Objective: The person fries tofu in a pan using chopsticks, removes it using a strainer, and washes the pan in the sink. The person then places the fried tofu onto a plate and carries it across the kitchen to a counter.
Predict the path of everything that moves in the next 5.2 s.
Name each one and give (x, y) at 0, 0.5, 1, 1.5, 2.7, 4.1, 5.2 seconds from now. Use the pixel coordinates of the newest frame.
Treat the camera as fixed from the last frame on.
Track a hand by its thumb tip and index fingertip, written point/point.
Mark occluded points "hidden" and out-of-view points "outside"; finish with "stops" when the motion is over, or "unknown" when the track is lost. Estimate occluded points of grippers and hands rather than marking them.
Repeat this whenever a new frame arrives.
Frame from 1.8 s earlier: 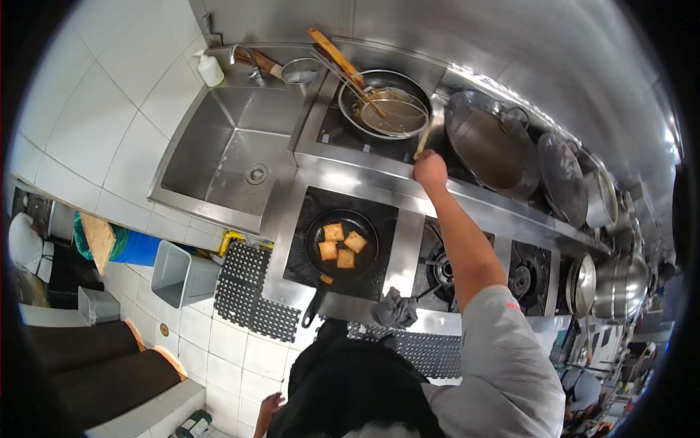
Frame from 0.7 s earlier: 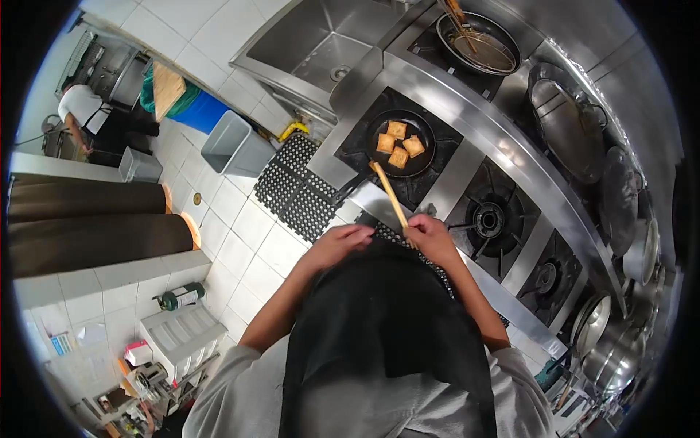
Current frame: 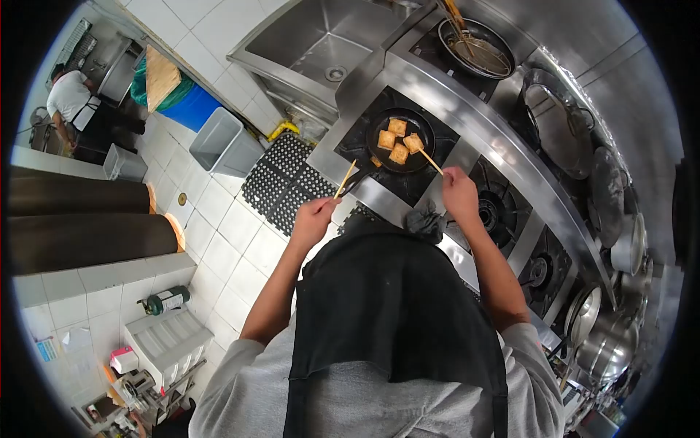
light wooden chopstick: (433, 163) (429, 153) (423, 154) (431, 146) (405, 160) (423, 137) (409, 141)
light wooden chopstick: (345, 181) (347, 163) (371, 137) (364, 154) (367, 152) (373, 143) (365, 136)
fried tofu square: (397, 127) (397, 127) (397, 127) (377, 135) (384, 121) (385, 129) (381, 133)
fried tofu square: (413, 142) (416, 138) (411, 134) (408, 132) (399, 132) (409, 127) (409, 127)
fried tofu square: (386, 140) (386, 140) (386, 140) (386, 140) (381, 140) (398, 157) (398, 157)
left hand: (335, 203)/(340, 205) (337, 178)/(337, 182) (364, 146)/(360, 150) (355, 165)/(352, 169) (359, 160)/(357, 164) (366, 151)/(363, 156) (358, 147)/(354, 153)
right hand: (447, 175)/(447, 171) (438, 159)/(439, 158) (438, 161)/(439, 162) (444, 148)/(447, 147) (423, 161)/(424, 160) (434, 141)/(436, 142) (421, 150)/(424, 150)

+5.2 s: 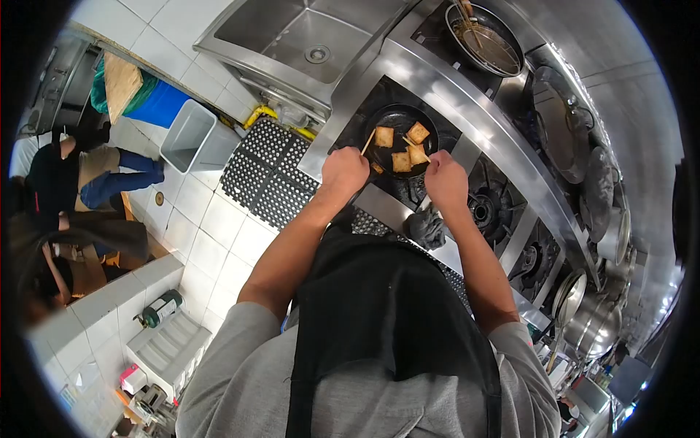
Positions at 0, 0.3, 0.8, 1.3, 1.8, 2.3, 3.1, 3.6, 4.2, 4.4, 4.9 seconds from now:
light wooden chopstick: (419, 151) (411, 163) (412, 163) (409, 153) (410, 146) (441, 152) (422, 151) (432, 172) (435, 154) (436, 159) (430, 179)
light wooden chopstick: (367, 143) (370, 145) (372, 136) (375, 140) (368, 143) (378, 144) (389, 127) (405, 152) (403, 144) (391, 145) (387, 159)
fried tofu square: (417, 134) (417, 134) (417, 134) (417, 134) (417, 134) (417, 134) (404, 129) (400, 121) stops
fried tofu square: (417, 154) (417, 154) (417, 154) (417, 154) (417, 154) (417, 154) (417, 154) (418, 153) (420, 131) stops
left hand: (362, 157)/(356, 162) (362, 159)/(357, 163) (364, 151)/(359, 155) (368, 153)/(362, 157) (358, 154)/(353, 158) (370, 159)/(364, 164) (380, 141)/(377, 142) (397, 161)/(389, 164) (395, 153)/(389, 157) (382, 156)/(375, 159) (376, 172)/(369, 174)
right hand: (433, 163)/(435, 161) (428, 169)/(430, 171) (428, 165)/(431, 167) (430, 157)/(431, 158) (425, 156)/(428, 157) (456, 160)/(457, 162) (438, 155)/(440, 156) (451, 175)/(452, 180) (451, 168)/(452, 169) (452, 169)/(453, 169) (449, 185)/(452, 189)

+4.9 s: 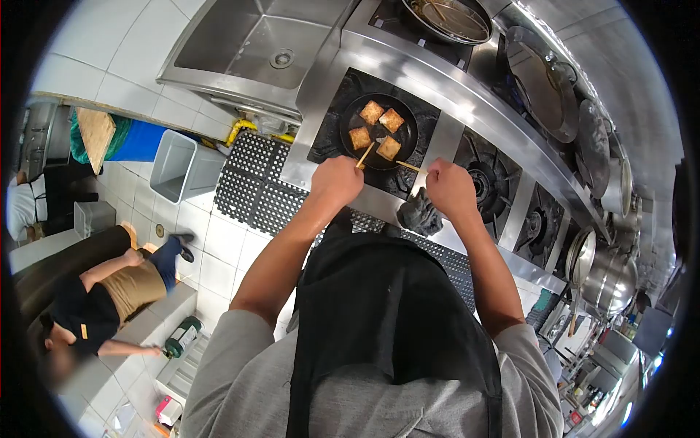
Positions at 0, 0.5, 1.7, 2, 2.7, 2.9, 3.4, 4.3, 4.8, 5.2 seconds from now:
light wooden chopstick: (412, 168) (416, 163) (407, 146) (409, 157) (408, 151) (408, 152) (412, 132) (439, 144) (435, 162) (448, 164)
light wooden chopstick: (364, 155) (371, 149) (370, 153) (372, 155) (379, 152) (373, 155) (369, 158) (392, 159) (445, 163) (451, 162)
left hand: (355, 170)/(350, 174) (362, 163)/(356, 167) (360, 166)/(355, 169) (365, 166)/(360, 171) (371, 164)/(364, 168) (369, 164)/(362, 169) (359, 170)/(355, 173) (377, 186)/(383, 185) (440, 196)/(448, 199) (446, 219)/(447, 218)
right hand: (433, 171)/(437, 173) (432, 166)/(436, 168) (425, 163)/(425, 160) (428, 170)/(427, 169) (428, 170)/(426, 169) (429, 170)/(428, 168) (429, 150)/(429, 147) (438, 167)/(436, 158) (443, 205)/(444, 200) (451, 191)/(454, 191)

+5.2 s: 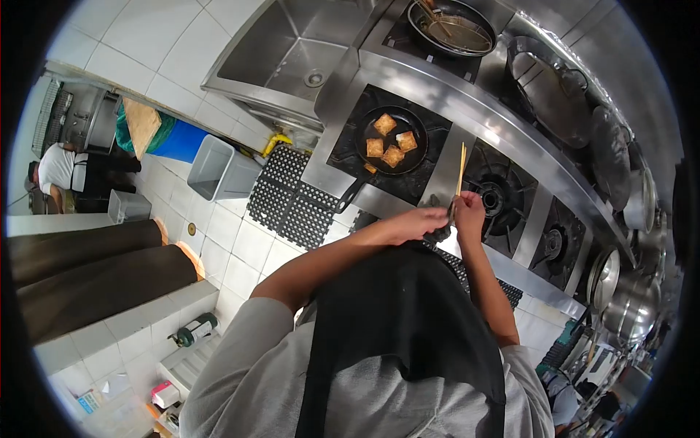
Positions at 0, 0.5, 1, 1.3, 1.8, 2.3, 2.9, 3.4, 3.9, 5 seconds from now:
black frying pan: (392, 141) (392, 141) (392, 141) (392, 141) (392, 141) (393, 143) (390, 145) (388, 144) (388, 152) (385, 68)
light wooden chopstick: (460, 175) (451, 183) stops
light wooden chopstick: (463, 173) (444, 179) stops
fried tofu square: (374, 147) (374, 147) (374, 147) (374, 147) (374, 147) (374, 147) (374, 147) (374, 147) (375, 154) (367, 76)
fried tofu square: (385, 124) (385, 124) (385, 124) (385, 124) (385, 124) (385, 124) (385, 124) (385, 124) (384, 137) (382, 54)
fried tofu square: (406, 141) (406, 141) (406, 141) (406, 141) (406, 141) (406, 141) (406, 141) (406, 141) (404, 153) (409, 73)
fried tofu square: (393, 155) (393, 155) (393, 155) (393, 155) (393, 155) (393, 155) (393, 155) (393, 155) (389, 167) (389, 90)
wire skimmer with wooden handle: (441, 22) (441, 22) (441, 22) (441, 22) (441, 22) (430, 2) outside outside outside (280, 40)
left hand: (445, 216)/(449, 218) (257, 262)/(257, 267) (250, 283)/(253, 279) (222, 220)/(226, 220) outside outside outside outside outside (243, 67)/(258, 59)
right hand: (457, 196)/(460, 196) (440, 219)/(442, 216) (352, 239)/(355, 241) (367, 219)/(368, 214) (376, 223)/(367, 219) (362, 203)/(353, 196) (346, 186)/(336, 184) (343, 184)/(338, 177) (337, 190)/(336, 189) (304, 110)/(306, 108)

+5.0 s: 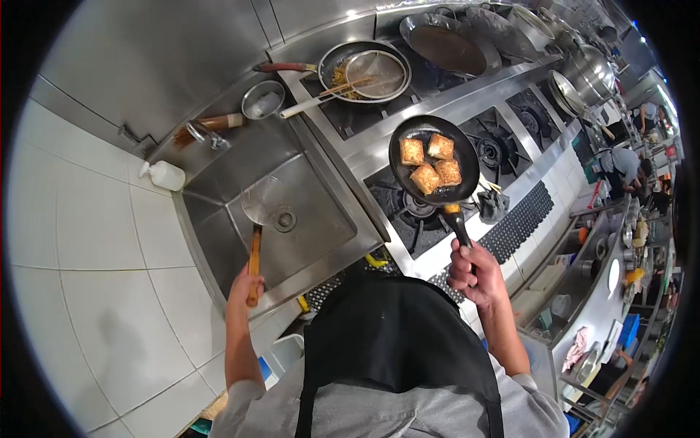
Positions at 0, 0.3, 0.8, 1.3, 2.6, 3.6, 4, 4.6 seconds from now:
black frying pan: (433, 161) (402, 108) (384, 80) (395, 79) (381, 62) (411, 32) (228, 134) (250, 215)
fried tofu square: (425, 178) (394, 107) (383, 85) (391, 83) (379, 89) stops
fried tofu square: (411, 151) (384, 92) (364, 76) (371, 79) (367, 81) (364, 74) (371, 76) (371, 76)
fried tofu square: (441, 147) (406, 88) (381, 67) (383, 66) (374, 66) (373, 63) (382, 70) (382, 70)
fried tofu square: (447, 172) (414, 104) (397, 76) (402, 74) (386, 75) (384, 72) (390, 81) (390, 81)
wire skimmer with wooden handle: (259, 224) (239, 229) (251, 113) (304, 83) (343, 94) (348, 98) (346, 82) (346, 82)
left hand: (259, 279)/(255, 258) (224, 320)/(224, 291) (214, 214)/(222, 170) (266, 131)/(277, 105) (297, 121)/(310, 112) (308, 122)/(322, 113) (277, 219)/(283, 221) (258, 237)/(273, 238)
right hand: (465, 247)/(459, 245) (425, 167)/(421, 168) (399, 123)/(399, 126) (400, 111)/(399, 115) (398, 107)/(407, 110) (406, 89)/(409, 95) (289, 184)/(303, 188) (265, 252)/(274, 248)

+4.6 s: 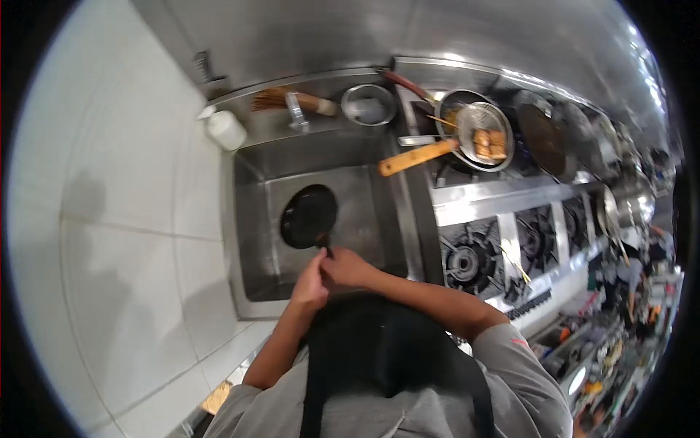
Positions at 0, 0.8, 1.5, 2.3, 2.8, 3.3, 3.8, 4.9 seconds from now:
black frying pan: (310, 217) (296, 221) (308, 192) (314, 180) (317, 174) (323, 179) (298, 195) (304, 194)
gray scouring pad: (369, 108) (369, 108) (369, 108) (368, 110) (369, 107) (352, 98) (334, 180) (288, 208)
left hand: (320, 250)/(332, 255) (306, 258)/(308, 263) (316, 238)/(315, 246) (316, 226)/(313, 231) (319, 226)/(316, 230) (322, 238)/(319, 243) (305, 254)/(297, 248) (310, 272)/(310, 260)
right hand: (322, 268)/(328, 265) (307, 140)/(311, 139) (293, 119)/(291, 122) (366, 115)/(364, 99) (367, 112)/(369, 100) (354, 105)/(354, 94) (329, 191)/(331, 181) (296, 213)/(288, 206)

